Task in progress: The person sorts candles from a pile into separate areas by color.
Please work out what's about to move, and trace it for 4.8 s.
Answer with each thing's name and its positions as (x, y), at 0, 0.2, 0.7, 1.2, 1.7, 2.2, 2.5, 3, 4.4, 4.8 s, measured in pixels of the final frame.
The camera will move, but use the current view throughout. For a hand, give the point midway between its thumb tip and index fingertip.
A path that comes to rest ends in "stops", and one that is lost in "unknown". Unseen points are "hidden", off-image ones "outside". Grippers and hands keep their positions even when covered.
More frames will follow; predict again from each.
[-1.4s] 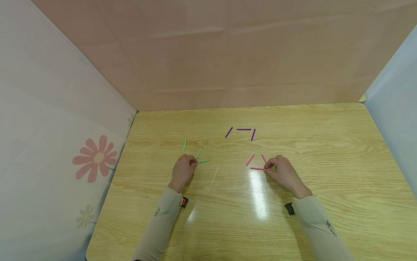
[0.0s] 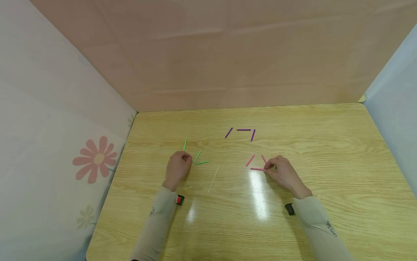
green candle: (185, 145) (185, 145) (185, 145) (185, 145) (188, 145) (189, 146) (189, 146) (193, 146) (203, 152) (204, 153)
left hand: (193, 159) (189, 157) (184, 154) (185, 152) (186, 152) (186, 153) (186, 153) (191, 154) (200, 160) (200, 160)

